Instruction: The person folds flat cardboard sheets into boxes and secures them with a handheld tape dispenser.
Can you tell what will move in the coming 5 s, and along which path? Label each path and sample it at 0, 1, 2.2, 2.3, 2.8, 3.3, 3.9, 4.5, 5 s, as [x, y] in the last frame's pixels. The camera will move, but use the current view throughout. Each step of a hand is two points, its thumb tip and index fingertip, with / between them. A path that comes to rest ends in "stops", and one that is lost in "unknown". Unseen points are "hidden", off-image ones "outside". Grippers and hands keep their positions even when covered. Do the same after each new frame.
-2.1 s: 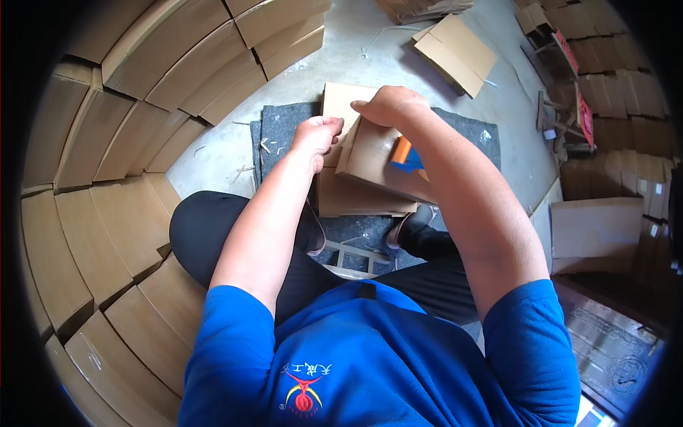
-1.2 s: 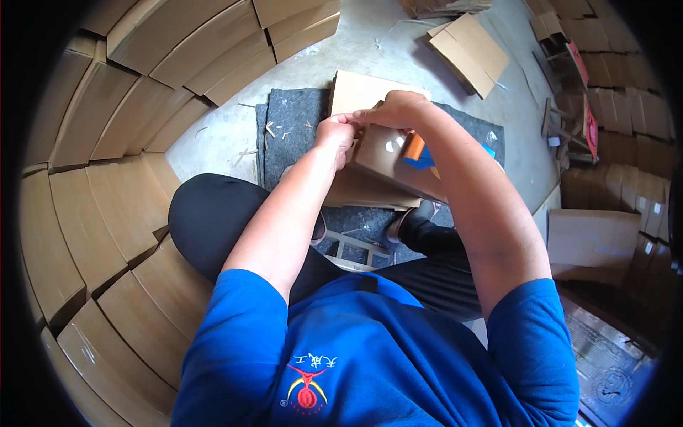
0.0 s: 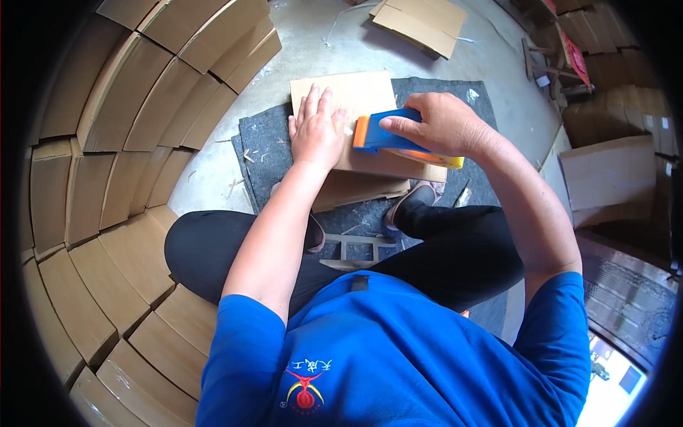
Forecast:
taped brown cardboard box: [376, 152] [399, 144] [412, 147] [412, 146] [403, 145] [394, 139] [387, 141] [384, 144] hidden
blue and orange tape dispenser with yellow roll: [393, 132] [471, 157] [448, 156] [445, 157] [445, 177] [455, 172] stops
left hand: [344, 111]/[327, 91] [342, 113]/[320, 91] [446, 177]/[450, 126] [446, 181]/[453, 128] [433, 182]/[452, 134] [445, 193]/[448, 143] [361, 157]/[329, 117] [333, 139]/[323, 129] unknown
right hand: [379, 124]/[413, 121] [498, 161]/[496, 151] [484, 164]/[491, 161] [471, 173]/[477, 164] [434, 181]/[430, 158] [461, 176]/[463, 173] [442, 130]/[436, 120] [437, 161]/[435, 173] unknown

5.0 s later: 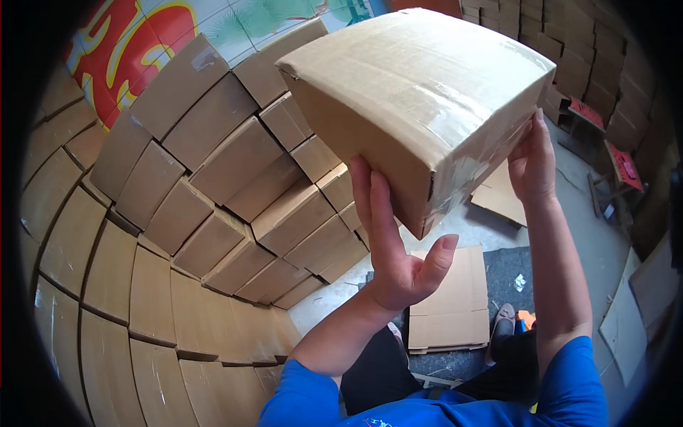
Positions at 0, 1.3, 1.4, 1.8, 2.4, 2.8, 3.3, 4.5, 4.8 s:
taped brown cardboard box: [418, 112] [260, 27] [262, 34] [281, 79] hidden hidden hidden hidden hidden
left hand: [448, 237]/[371, 168] [371, 189]/[365, 173] [378, 207]/[374, 193] [402, 234]/[400, 224] [408, 239]/[407, 226] [416, 251]/[415, 240] [464, 282]/[463, 271] [444, 345]/[439, 333] [428, 315]/[421, 311]
right hand: [541, 111]/[520, 104] [307, 11]/[311, 6] [304, 17]/[312, 13] [333, 67]/[333, 41] [545, 279]/[551, 273] [542, 385]/[543, 384] [534, 400]/[535, 398] [522, 364]/[522, 361] [532, 355]/[532, 351]

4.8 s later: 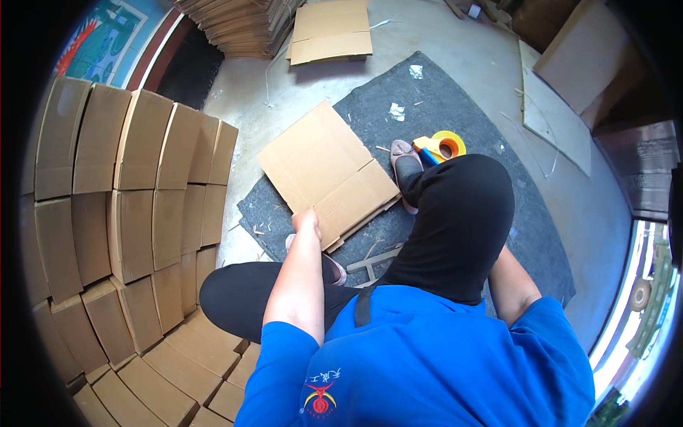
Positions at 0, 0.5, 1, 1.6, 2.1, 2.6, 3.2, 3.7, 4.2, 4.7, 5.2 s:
foldable brown cardboard box blank: [328, 174] [323, 177] [310, 184] [325, 163] [327, 160] [331, 149] [315, 166] [312, 159] [323, 165] [320, 171] [315, 169]
left hand: [313, 208]/[304, 207] [313, 212]/[302, 217] [300, 213]/[289, 210] [318, 159]/[317, 151] [324, 157]/[325, 149] [334, 158]/[326, 155] [277, 160]/[277, 166] [353, 195]/[341, 180] [304, 126]/[282, 106] [304, 136]/[299, 128] [302, 208]/[259, 185]
right hand: [459, 187]/[457, 182] [378, 156]/[380, 145] [370, 174]/[369, 156] [297, 147]/[323, 139] [297, 138]/[320, 130] [328, 120]/[324, 101] [342, 160]/[339, 126] stops

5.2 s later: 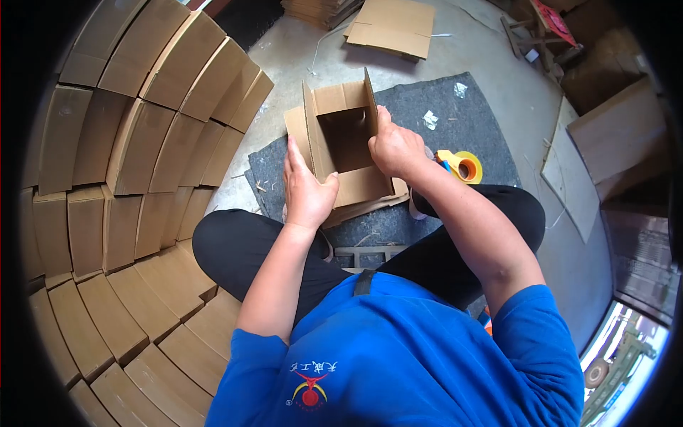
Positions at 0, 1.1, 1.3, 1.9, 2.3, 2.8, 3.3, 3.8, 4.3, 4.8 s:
blue and orange tape dispenser with yellow roll: [458, 167] [458, 167] [458, 167] [458, 167] [461, 154] [420, 75] [329, 64] [290, 82] [276, 62] [281, 49]
foldable brown cardboard box blank: [344, 142] [347, 141] [349, 136] [354, 127] [348, 122] [322, 113] stops
left hand: [323, 173]/[290, 137] [368, 181]/[343, 143] [368, 180]/[347, 138] [349, 167]/[341, 154] [342, 167]/[338, 151] [398, 120]/[394, 72] [343, 141]/[358, 119] [328, 115]/[349, 105] [311, 112]/[320, 105] [292, 101]/[294, 104]
right hand: [380, 139]/[385, 110] [361, 145]/[359, 132] [363, 145]/[362, 133] [466, 147]/[468, 147] [454, 180]/[461, 176] [448, 141]/[448, 112] [429, 136]/[420, 107] [408, 116]/[420, 111] [365, 90]/[390, 94] [359, 71]/[386, 79]

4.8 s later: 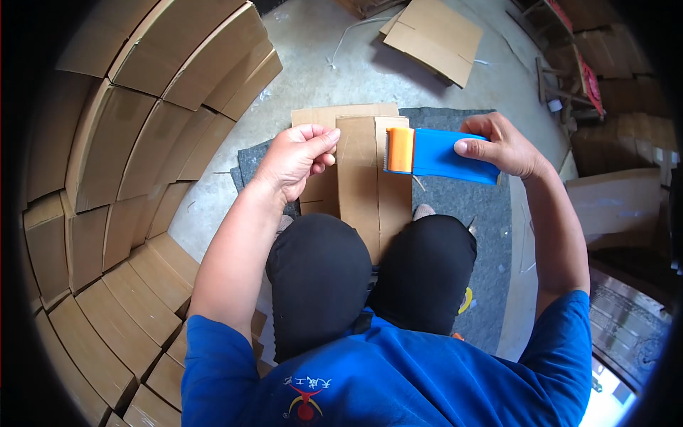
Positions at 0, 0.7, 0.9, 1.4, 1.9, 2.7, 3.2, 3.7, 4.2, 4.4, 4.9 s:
blue and orange tape dispenser with yellow roll: [440, 154] [410, 124] [411, 122] [432, 122] [482, 134] [450, 147] [553, 212] [521, 416] [502, 394] [502, 386] [457, 348]
foldable brown cardboard box blank: [374, 184] [374, 184] [374, 180] [375, 183] [375, 183] [361, 182] [426, 331] stops
left hand: [334, 135]/[334, 138] [332, 135]/[334, 139] [333, 153]/[317, 146] [382, 118]/[373, 118] [381, 118]/[370, 119] [322, 119]/[324, 126] [422, 110]/[413, 117] [430, 246]/[460, 253] [442, 291]/[450, 272] [430, 281]/[447, 265] [381, 262]/[387, 262]
right hand: [453, 147]/[464, 152] [433, 133]/[449, 134] [435, 132]/[451, 137] [437, 134]/[450, 138] [474, 144]/[485, 146] [412, 160]/[405, 138] [526, 179]/[519, 177] [527, 276]/[515, 255] [498, 262]/[487, 252] [497, 261]/[486, 249] [455, 284]/[463, 269]

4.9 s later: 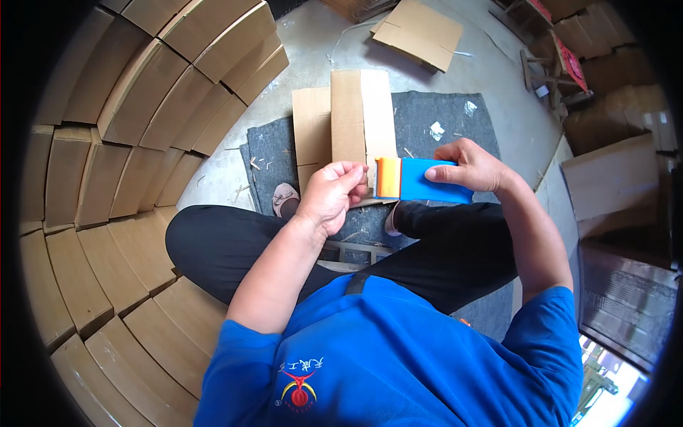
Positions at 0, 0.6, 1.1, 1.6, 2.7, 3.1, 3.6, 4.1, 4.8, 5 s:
blue and orange tape dispenser with yellow roll: [422, 179] [417, 165] [417, 165] [420, 165] [427, 192] [374, 219] [465, 167] [469, 149] [418, 174] [421, 156]
foldable brown cardboard box blank: [362, 128] [362, 128] [362, 128] [381, 122] [381, 125] [371, 130] [379, 133] [371, 135] stops
left hand: [359, 167]/[365, 170] [326, 155]/[327, 161] [326, 165]/[318, 142] [383, 189]/[369, 144] [382, 184]/[368, 141] [360, 85]/[351, 66] [314, 121]/[306, 133] [381, 113]/[389, 128] [372, 157]/[383, 162] [316, 137]/[322, 142]
right hand: [428, 175]/[440, 176] [419, 159]/[435, 163] [419, 160]/[435, 164] [419, 160]/[433, 163] [404, 196]/[395, 175] [371, 224]/[380, 210] [445, 169]/[450, 161] [480, 154]/[481, 137] [426, 168]/[432, 164] [424, 149]/[436, 145]

